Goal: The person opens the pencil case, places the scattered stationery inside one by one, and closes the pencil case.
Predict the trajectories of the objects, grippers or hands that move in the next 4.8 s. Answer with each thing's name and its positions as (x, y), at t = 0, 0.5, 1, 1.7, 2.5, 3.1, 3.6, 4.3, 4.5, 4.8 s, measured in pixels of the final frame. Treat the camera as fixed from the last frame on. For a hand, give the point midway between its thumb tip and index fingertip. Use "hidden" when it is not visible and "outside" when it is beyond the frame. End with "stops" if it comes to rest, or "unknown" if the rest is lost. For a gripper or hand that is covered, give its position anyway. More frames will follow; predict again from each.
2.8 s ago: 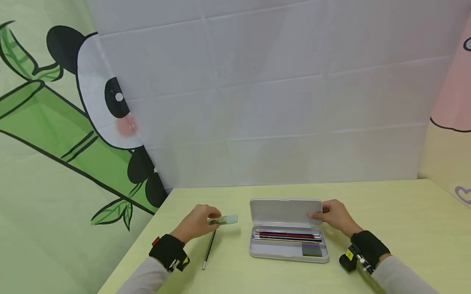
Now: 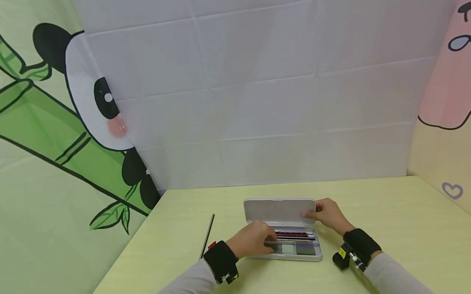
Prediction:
clear lead refill case with mint cap: (279, 248) (281, 239) (281, 234) (275, 245) stops
black pencil: (208, 236) (208, 236) (208, 236) (208, 236) (211, 229) (225, 207) (257, 211) (286, 227) (289, 225) (292, 228)
left hand: (267, 246) (273, 232) (277, 225) (217, 219) (203, 221) (217, 211) (246, 215) (275, 227) (278, 226) (280, 228)
right hand: (297, 215) (299, 203) (300, 196) (300, 199) (299, 206) (297, 218) (297, 219) (297, 215) (297, 211) (299, 211)

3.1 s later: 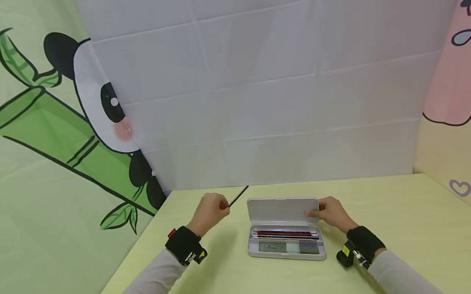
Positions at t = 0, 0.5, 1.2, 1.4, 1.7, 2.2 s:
black pencil: (230, 204) (262, 207) (290, 224) (292, 224) (294, 227) (294, 227)
left hand: (223, 209) (252, 212) (280, 223) (283, 221) (284, 224) (284, 226)

